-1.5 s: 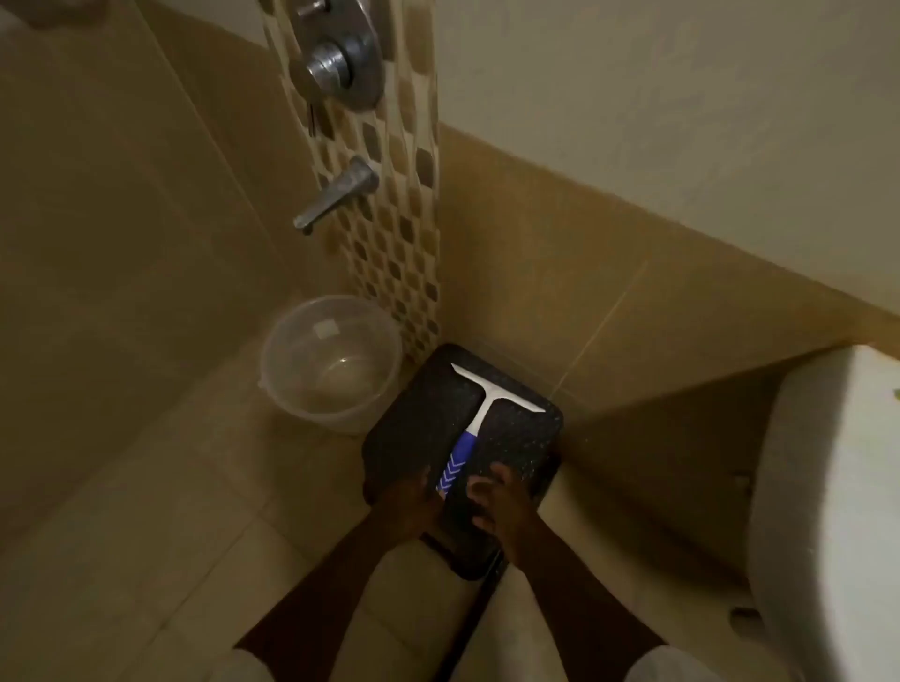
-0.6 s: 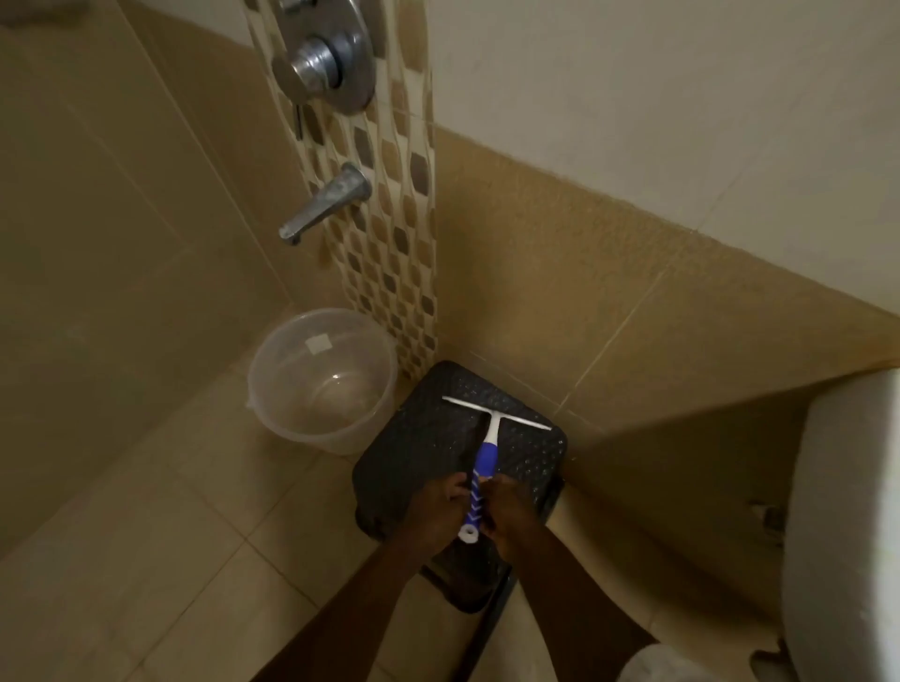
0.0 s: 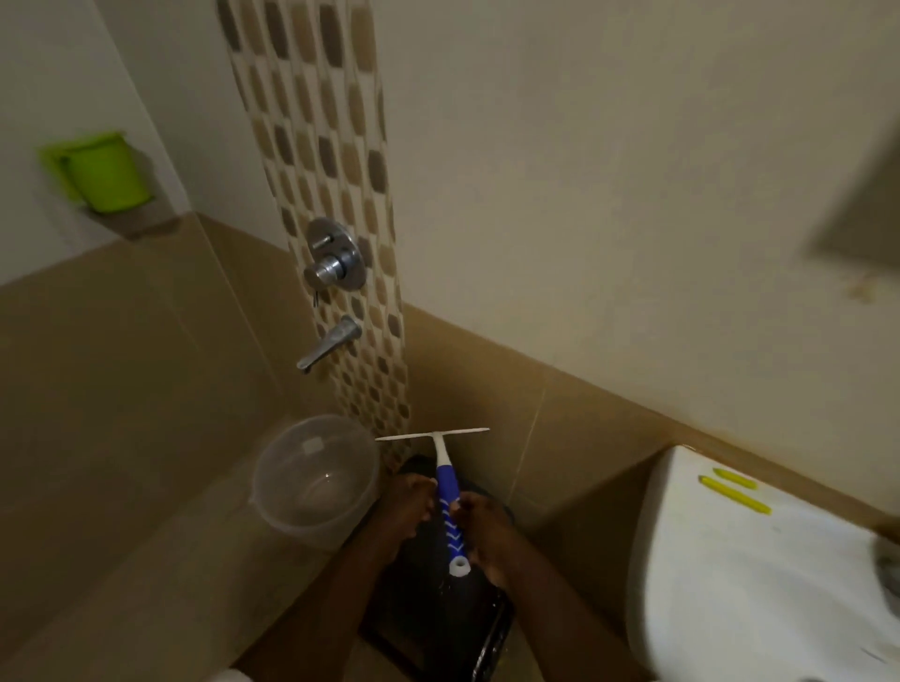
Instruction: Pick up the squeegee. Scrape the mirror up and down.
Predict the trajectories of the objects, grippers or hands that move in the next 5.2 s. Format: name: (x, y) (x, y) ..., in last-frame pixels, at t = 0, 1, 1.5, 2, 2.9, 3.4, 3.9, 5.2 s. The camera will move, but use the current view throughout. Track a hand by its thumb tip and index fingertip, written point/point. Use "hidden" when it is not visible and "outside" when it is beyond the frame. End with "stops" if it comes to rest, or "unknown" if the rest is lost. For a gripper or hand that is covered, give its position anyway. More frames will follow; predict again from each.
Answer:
white squeegee with blue handle: (446, 471) (707, 243) outside hidden hidden hidden hidden hidden
left hand: (432, 481)/(437, 485) (717, 275)/(728, 319) unknown
right hand: (454, 506)/(444, 500) (743, 385)/(684, 380) outside unknown

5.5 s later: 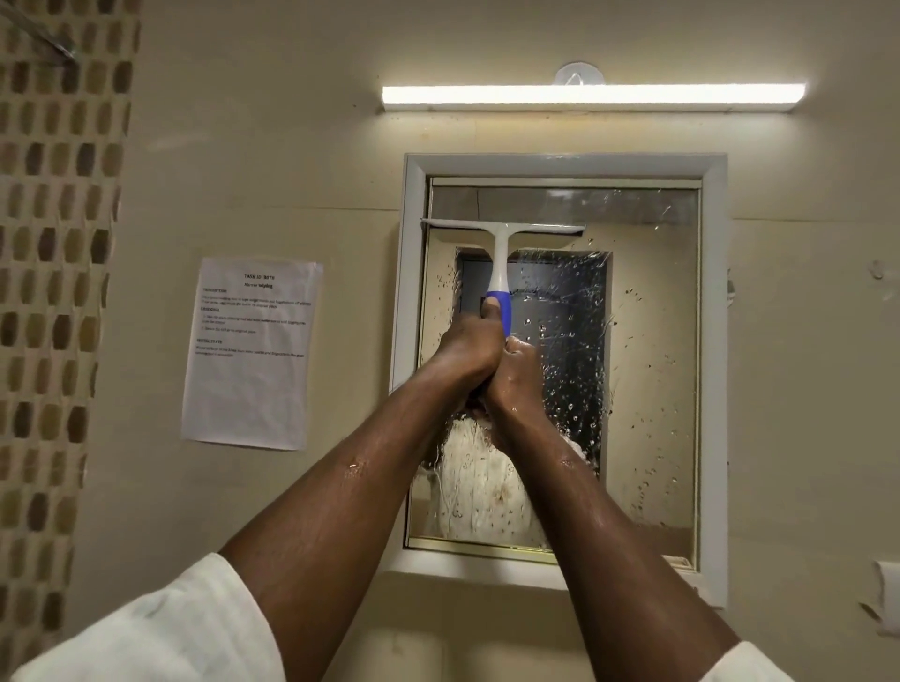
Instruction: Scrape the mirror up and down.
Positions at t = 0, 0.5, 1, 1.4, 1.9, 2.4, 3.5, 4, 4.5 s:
white squeegee with blue handle: (498, 290) (497, 352) (493, 419) (491, 492) (489, 592) (485, 656) (541, 364) (576, 253) (573, 257)
left hand: (491, 292)/(499, 333) (488, 358)/(507, 405) (486, 424)/(508, 468) (484, 501)/(512, 547) (484, 606)/(498, 680) (480, 673)/outside (580, 412)/(547, 395) unknown
right hand: (484, 345)/(470, 356) (487, 411)/(468, 423) (488, 471)/(465, 487) (477, 543)/(461, 569) (474, 652)/outside outside (539, 404)/(519, 425) (567, 296)/(554, 309) (557, 306)/(545, 322)

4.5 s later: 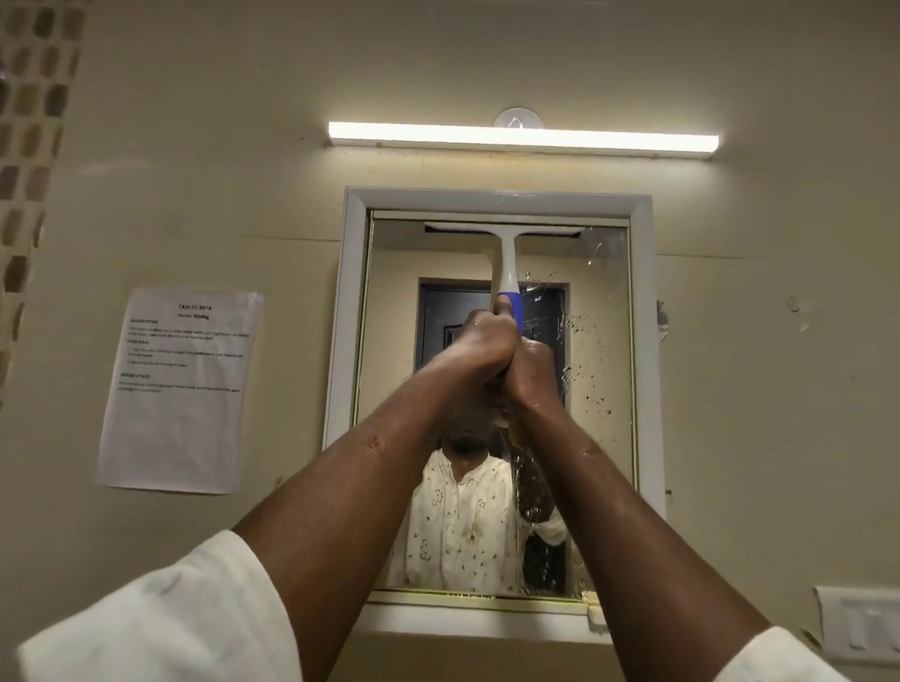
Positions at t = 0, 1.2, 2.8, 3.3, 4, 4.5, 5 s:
white squeegee with blue handle: (509, 291) (517, 473) outside (554, 381) (563, 285) (561, 301) (561, 356)
left hand: (505, 293)/(513, 337) (513, 480)/(529, 521) outside (563, 401)/(548, 418) (566, 288)/(566, 324) (564, 304)/(560, 337) (565, 362)/(564, 401)
right hand: (495, 339)/(483, 355) (514, 508)/(485, 539) outside unknown

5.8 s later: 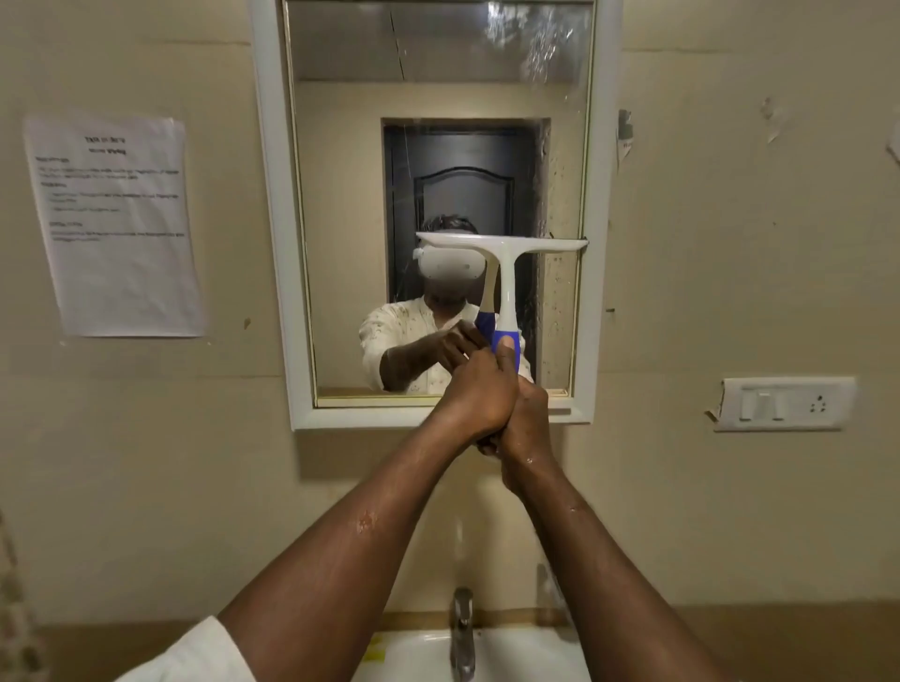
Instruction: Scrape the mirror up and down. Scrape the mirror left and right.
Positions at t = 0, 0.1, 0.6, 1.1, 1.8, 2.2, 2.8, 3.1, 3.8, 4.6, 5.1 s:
white squeegee with blue handle: (506, 326) (507, 347) (508, 432) (502, 480) (501, 411) (432, 185) (385, 66) (375, 61) (455, 64) (603, 59) (710, 52)
left hand: (509, 333)/(514, 361) (511, 351)/(516, 379) (510, 439)/(516, 485) (505, 488)/(510, 527) (509, 416)/(533, 449) (470, 190)/(493, 207) (427, 46)/(455, 70) (408, 38)/(437, 56) (491, 44)/(517, 70) (650, 30)/(661, 63) (769, 20)/(784, 43)
right hand: (505, 358)/(477, 374) (503, 380)/(477, 394) (503, 465)/(473, 498) (497, 516)/(463, 546) (494, 453)/(491, 473) (471, 212)/(475, 206) (417, 82)/(427, 52) (407, 73)/(414, 44) (493, 72)/(492, 55) (651, 63)/(643, 40) (771, 48)/(755, 19)

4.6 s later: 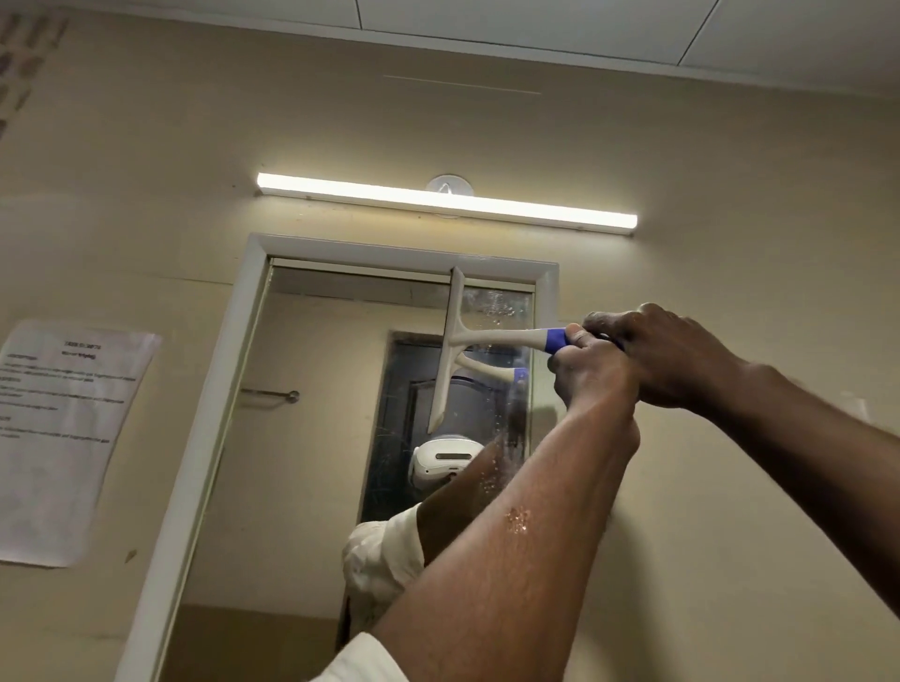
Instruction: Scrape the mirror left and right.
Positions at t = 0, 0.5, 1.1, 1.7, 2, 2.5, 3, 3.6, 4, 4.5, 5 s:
white squeegee with blue handle: (540, 339) (638, 345) (509, 384) (324, 411) (323, 407) (335, 407) (453, 424) (625, 448) (578, 462) (325, 487) (318, 497)
left hand: (577, 324)/(595, 347) (684, 329)/(705, 346) (546, 371)/(565, 385) (353, 403)/(376, 409) (351, 397)/(374, 404) (365, 398)/(387, 405) (480, 413)/(496, 427) (658, 439)/(680, 446) (607, 454)/(628, 460) (355, 476)/(383, 482) (345, 488)/(368, 489)
right hand: (583, 349)/(574, 329) (691, 352)/(673, 325) (559, 402)/(554, 382) (353, 427)/(365, 399) (355, 419)/(364, 392) (364, 422)/(375, 396) (480, 451)/(492, 431) (680, 469)/(674, 455) (626, 489)/(631, 477) (362, 509)/(372, 485) (347, 530)/(363, 496)

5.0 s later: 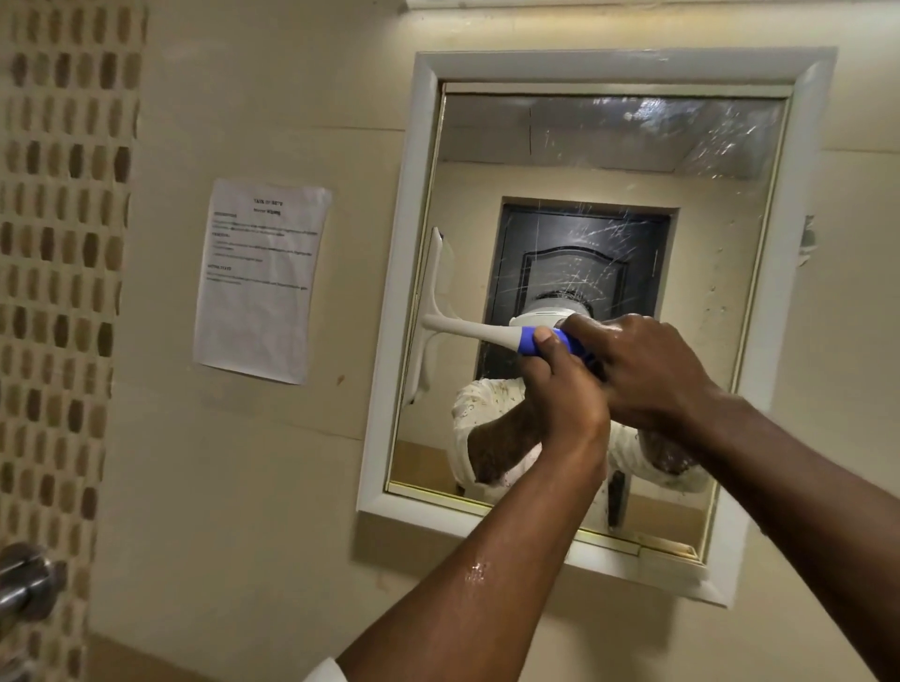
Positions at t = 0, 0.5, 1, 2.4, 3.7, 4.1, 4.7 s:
white squeegee with blue handle: (515, 337) (522, 355) (712, 404) (557, 415) (542, 439) (634, 457) (844, 498)
left hand: (545, 329)/(555, 335) (553, 347)/(566, 346) (750, 398)/(786, 401) (589, 408)/(610, 404) (572, 432)/(589, 420) (676, 450)/(674, 433) (897, 497)/outside
right hand: (554, 366)/(559, 339) (558, 379)/(560, 354) (767, 437)/(772, 421) (606, 450)/(603, 404) (575, 471)/(576, 424) (672, 495)/(669, 456) outside

